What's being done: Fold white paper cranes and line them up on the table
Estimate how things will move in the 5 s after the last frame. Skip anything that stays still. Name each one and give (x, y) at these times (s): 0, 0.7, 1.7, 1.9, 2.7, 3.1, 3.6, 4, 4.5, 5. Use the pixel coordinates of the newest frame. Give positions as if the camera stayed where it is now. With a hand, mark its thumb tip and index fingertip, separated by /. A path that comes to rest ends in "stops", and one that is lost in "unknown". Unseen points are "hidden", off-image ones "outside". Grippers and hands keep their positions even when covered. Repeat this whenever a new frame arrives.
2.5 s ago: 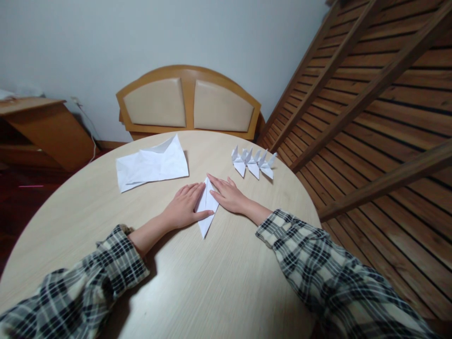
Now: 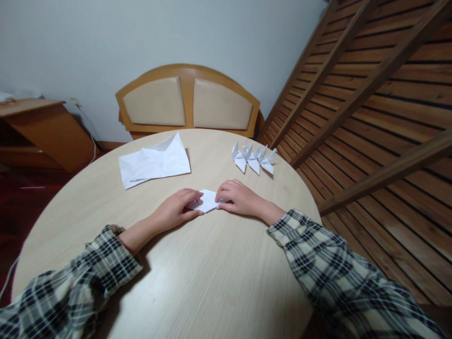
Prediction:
left hand: (202, 213)/(201, 205) (203, 209)/(197, 209) (196, 204)/(200, 201) stops
right hand: (217, 207)/(217, 204) (213, 207)/(214, 206) (214, 202)/(213, 201) (215, 201)/(212, 202) (219, 202)/(213, 205) (219, 202)/(213, 205) (219, 201)/(206, 198) (221, 200)/(208, 200) (222, 200)/(212, 203) (224, 203)/(215, 209)

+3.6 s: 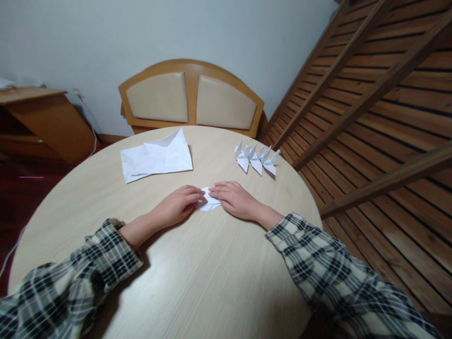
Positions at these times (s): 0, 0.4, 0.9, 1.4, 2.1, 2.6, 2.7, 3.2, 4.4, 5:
left hand: (197, 202)/(207, 203) (198, 202)/(207, 204) (200, 204)/(204, 205) (197, 204)/(205, 203) (204, 209)/(207, 203) (203, 207)/(208, 203) (203, 206)/(208, 203) (200, 204)/(210, 200) (203, 206)/(210, 200) (199, 205)/(208, 198)
right hand: (220, 200)/(207, 196) (223, 199)/(209, 198) (224, 198)/(214, 201) (225, 202)/(216, 207) (222, 206)/(212, 209) (222, 207)/(211, 207) (222, 208)/(211, 207) (214, 211)/(215, 208) (214, 204)/(216, 206) (215, 202)/(219, 202)

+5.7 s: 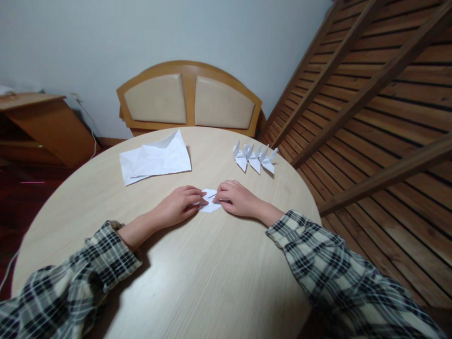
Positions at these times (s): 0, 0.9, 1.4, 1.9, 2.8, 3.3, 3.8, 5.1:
left hand: (199, 206)/(208, 205) (200, 206)/(205, 206) (202, 208)/(209, 203) (202, 207)/(207, 203) (207, 197)/(206, 199) (206, 195)/(208, 195) (207, 200)/(204, 200) (208, 201)/(207, 200)
right hand: (220, 201)/(214, 204) (215, 198)/(221, 200) (213, 207)/(209, 201) (213, 207)/(210, 205) (211, 196)/(213, 198) (209, 196)/(211, 195) (211, 198)/(210, 196) (212, 198)/(215, 201)

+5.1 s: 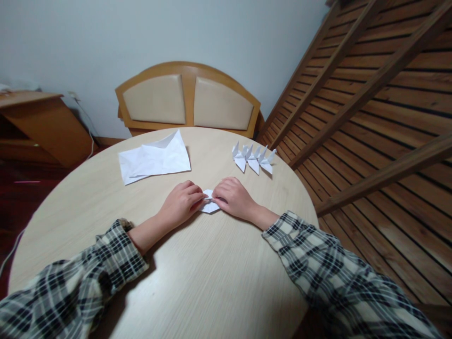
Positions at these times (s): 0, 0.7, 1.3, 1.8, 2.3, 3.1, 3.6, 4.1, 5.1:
partly folded white paper crane: (208, 202) (208, 202) (210, 200) (208, 201) (200, 186) (203, 198) (203, 202) (204, 204) (205, 206)
left hand: (207, 201)/(206, 200) (204, 199)/(208, 198) (201, 195)/(206, 194) (196, 195)/(205, 199) (189, 183)/(200, 186) (193, 202)/(206, 201) (196, 206)/(198, 207) unknown
right hand: (211, 198)/(214, 201) (211, 200)/(214, 200) (213, 192)/(215, 195) (217, 189)/(213, 190) (219, 193)/(216, 173) (214, 199)/(208, 185) (212, 193)/(205, 188) (210, 195)/(207, 194) (209, 197)/(209, 198)

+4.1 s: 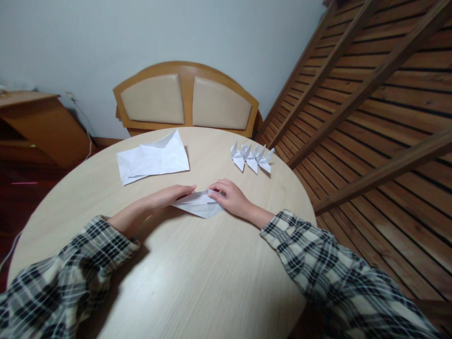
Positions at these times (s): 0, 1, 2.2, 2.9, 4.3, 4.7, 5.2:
right hand: (208, 194)/(206, 193) (208, 196)/(207, 197) (207, 215)/(209, 210) (204, 216)/(209, 209) (208, 207)/(214, 202) (208, 203)/(216, 198) (206, 204)/(209, 198)

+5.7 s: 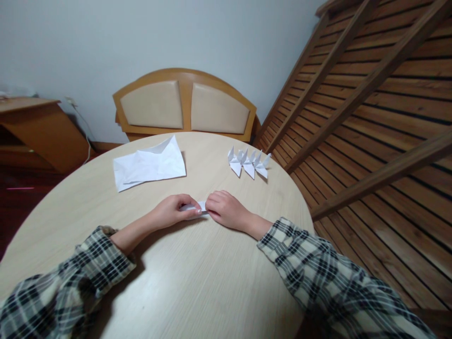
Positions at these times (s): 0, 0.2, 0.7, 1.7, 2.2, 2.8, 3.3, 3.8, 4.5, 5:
left hand: (200, 211)/(199, 211) (198, 211)/(200, 211) (198, 214)/(200, 211) (205, 218)/(204, 208) (214, 234)/(207, 207) (213, 233)/(204, 205) (212, 232)/(204, 204) (214, 234)/(207, 206) (205, 222)/(204, 205) (195, 222)/(201, 206)
right hand: (207, 210)/(208, 212) (208, 212)/(209, 215) (209, 215)/(208, 216) (212, 206)/(211, 204) (212, 203)/(213, 200) (204, 210)/(204, 193) (197, 222)/(202, 197) (209, 203)/(206, 193) (218, 201)/(214, 206) (212, 207)/(207, 207)

